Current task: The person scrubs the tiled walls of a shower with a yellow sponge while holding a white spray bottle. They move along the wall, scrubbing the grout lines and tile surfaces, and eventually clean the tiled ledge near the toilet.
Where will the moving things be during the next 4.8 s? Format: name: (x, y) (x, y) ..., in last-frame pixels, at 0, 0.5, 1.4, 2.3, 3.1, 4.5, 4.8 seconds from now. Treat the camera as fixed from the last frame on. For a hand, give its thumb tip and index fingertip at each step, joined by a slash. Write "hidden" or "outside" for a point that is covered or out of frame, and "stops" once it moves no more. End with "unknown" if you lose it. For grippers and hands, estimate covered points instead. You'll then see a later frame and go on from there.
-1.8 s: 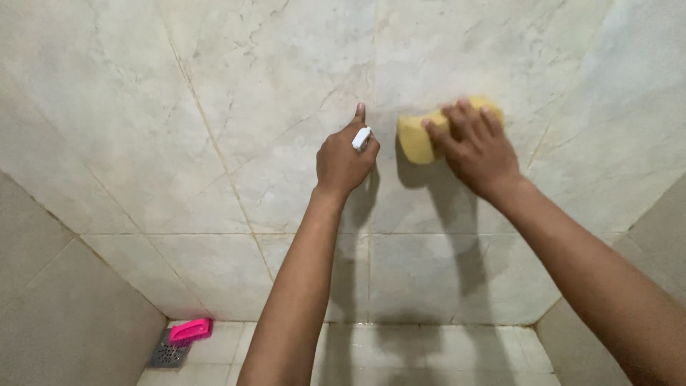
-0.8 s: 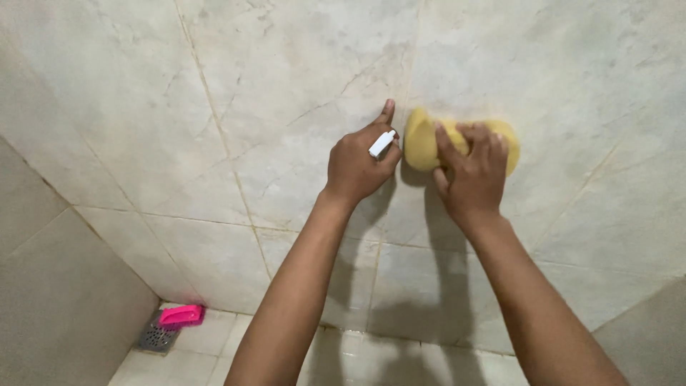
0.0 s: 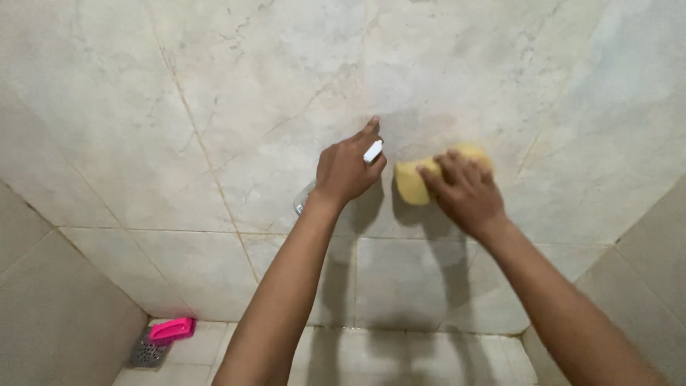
yellow sponge: (443, 174) (474, 94) (450, 232) (510, 86) (440, 165) (428, 203) (408, 223)
white spray bottle: (372, 154) (359, 160) (376, 170) (386, 167) (380, 170) (338, 211) (335, 214)
left hand: (380, 153)/(379, 145) (367, 160)/(369, 151) (382, 168)/(383, 159) (391, 171)/(390, 168) (391, 171)/(388, 163) (344, 212)/(344, 201) (341, 215)/(340, 203)
right hand: (436, 186)/(422, 167) (462, 123)/(458, 91) (438, 253)/(431, 223) (489, 110)/(499, 73) (425, 188)/(420, 150) (411, 225)/(414, 200) (396, 243)/(390, 217)

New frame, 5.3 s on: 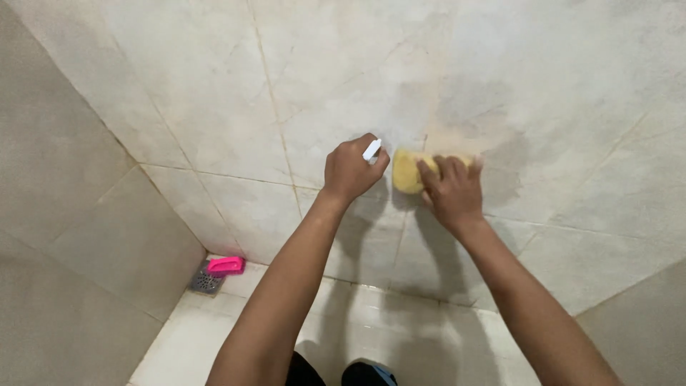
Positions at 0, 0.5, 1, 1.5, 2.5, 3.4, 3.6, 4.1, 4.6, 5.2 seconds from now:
yellow sponge: (435, 172) (431, 45) (393, 130) (370, 144) (328, 143) (451, 72) (512, 85) (512, 111) (488, 137) (453, 186)
white spray bottle: (371, 152) (348, 151) (330, 163) (311, 178) (276, 189) (325, 153) (361, 157) (422, 159) (421, 179) (409, 192)
left hand: (384, 151)/(378, 151) (362, 147)/(352, 152) (341, 158)/(336, 157) (322, 173)/(317, 172) (288, 184)/(284, 181) (338, 150)/(334, 153) (374, 154)/(368, 154) (436, 160)/(427, 159) (431, 179)/(427, 171) (421, 187)/(417, 182)
right hand: (426, 193)/(420, 161) (426, 80)/(427, 37) (386, 153)/(378, 123) (367, 158)/(353, 140) (328, 154)/(306, 133) (453, 92)/(444, 65) (511, 108)/(509, 81) (494, 138)/(498, 99) (474, 158)/(473, 126) (450, 193)/(432, 176)

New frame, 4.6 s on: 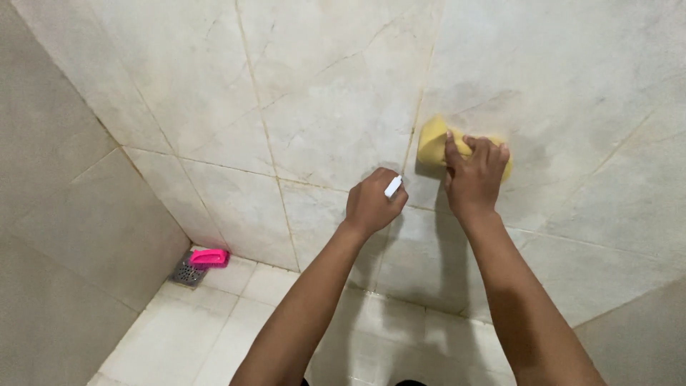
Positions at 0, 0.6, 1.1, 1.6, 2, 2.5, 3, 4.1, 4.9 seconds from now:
yellow sponge: (463, 148) (431, 197) (442, 157) (485, 84) (488, 89) (457, 108) (443, 155) (453, 153) (590, 67)
white spray bottle: (392, 189) (382, 201) (391, 173) (387, 135) (389, 129) (384, 152) (391, 116) (394, 149) (443, 139)
left hand: (402, 189)/(399, 181) (393, 197)/(391, 191) (401, 172)/(400, 169) (399, 133)/(397, 131) (401, 127)/(400, 126) (397, 149)/(395, 150) (406, 116)/(401, 117) (409, 148)/(405, 145) (460, 138)/(457, 133)
right hand: (450, 169)/(447, 137) (428, 204)/(410, 186) (437, 161)/(423, 144) (476, 95)/(464, 68) (475, 111)/(478, 76) (444, 127)/(444, 102) (439, 165)/(423, 146) (442, 167)/(438, 140) (570, 105)/(586, 58)

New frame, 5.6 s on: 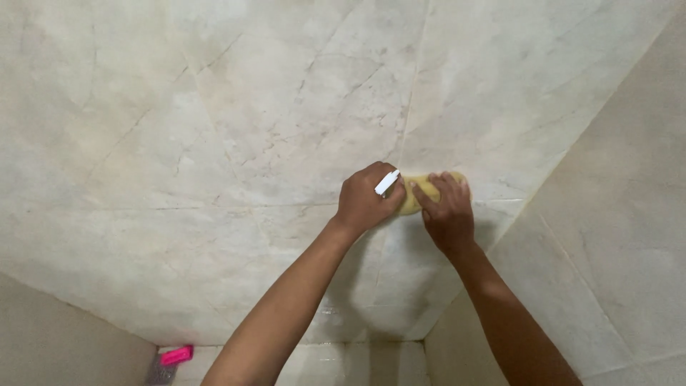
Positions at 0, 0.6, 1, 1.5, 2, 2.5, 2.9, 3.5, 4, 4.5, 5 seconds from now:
yellow sponge: (431, 191) (515, 125) (520, 90) (388, 207) (286, 170) (215, 147) (184, 124) (225, 230) (266, 120) (249, 158) (166, 184)
white spray bottle: (386, 184) (403, 178) (388, 188) (324, 218) (220, 238) (113, 263) (86, 262) (112, 257) (121, 241) (105, 249) (67, 281)
left hand: (401, 183)/(397, 176) (420, 179)/(410, 183) (403, 186)/(399, 183) (337, 217)/(334, 209) (234, 228)/(233, 225) (128, 251)/(132, 249) (101, 249)/(105, 245) (125, 247)/(132, 246) (134, 232)/(140, 229) (123, 236)/(119, 238) (81, 266)/(81, 265)
right hand: (428, 203)/(417, 181) (507, 150)/(508, 111) (504, 120)/(518, 82) (387, 213)/(375, 199) (289, 192)/(262, 165) (228, 165)/(198, 145) (206, 143)/(163, 121) (235, 239)/(197, 230) (292, 154)/(251, 127) (265, 185)/(229, 158) (177, 199)/(137, 183)

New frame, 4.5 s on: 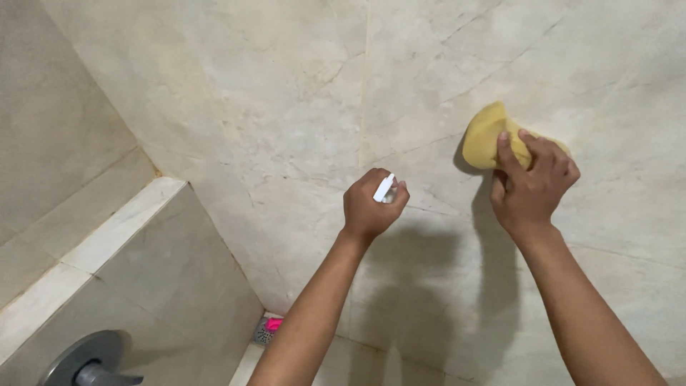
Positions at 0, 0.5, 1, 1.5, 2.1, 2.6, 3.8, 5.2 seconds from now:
yellow sponge: (512, 143) (420, 151) (422, 176) (422, 110) (390, 159) (392, 205) (358, 194) (364, 199)
white spray bottle: (384, 190) (347, 207) (312, 208) (309, 214) (328, 233) (323, 218) (296, 216) (252, 204)
left hand: (402, 183)/(395, 184) (360, 199)/(357, 198) (330, 199)/(325, 206) (325, 206)/(321, 204) (341, 225)/(338, 225) (336, 210)/(333, 208) (307, 206)/(303, 209) (264, 192)/(263, 193)
right hand: (509, 170)/(501, 138) (418, 166)/(404, 144) (426, 191)/(406, 175) (425, 132)/(411, 104) (402, 170)/(378, 148) (418, 215)/(385, 198) (374, 214)/(348, 192) (385, 210)/(354, 193)

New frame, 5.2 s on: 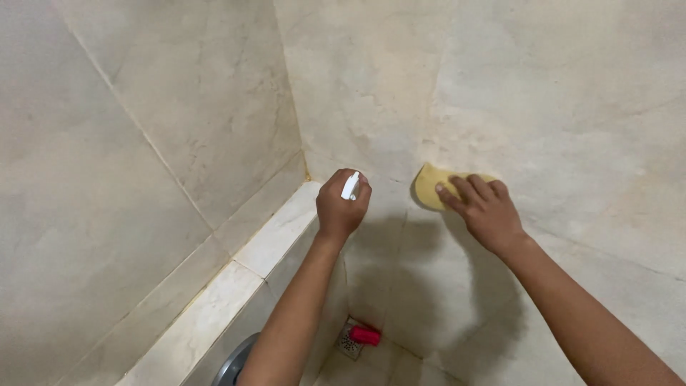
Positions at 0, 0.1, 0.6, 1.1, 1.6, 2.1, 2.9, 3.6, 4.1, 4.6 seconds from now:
yellow sponge: (453, 189) (449, 196) (458, 148) (475, 211) (493, 189) (419, 211) (325, 222) (328, 157) (320, 136) (333, 205)
white spray bottle: (349, 188) (353, 189) (371, 201) (383, 219) (377, 220) (321, 221) (239, 215) (234, 210) (239, 209) (256, 205)
left hand: (363, 177)/(360, 177) (367, 181)/(365, 180) (384, 193)/(382, 195) (396, 212)/(394, 215) (389, 216)/(388, 215) (335, 211)/(331, 214) (250, 204)/(249, 202) (247, 205)/(245, 203) (254, 204)/(250, 200) (269, 197)/(267, 196)
right hand: (476, 202)/(443, 182) (465, 208)/(433, 191) (469, 174)/(449, 146) (497, 229)/(456, 210) (502, 207)/(493, 185) (432, 225)/(411, 205) (344, 239)/(316, 219) (342, 187)/(333, 156) (334, 152)/(318, 135) (346, 220)/(332, 204)

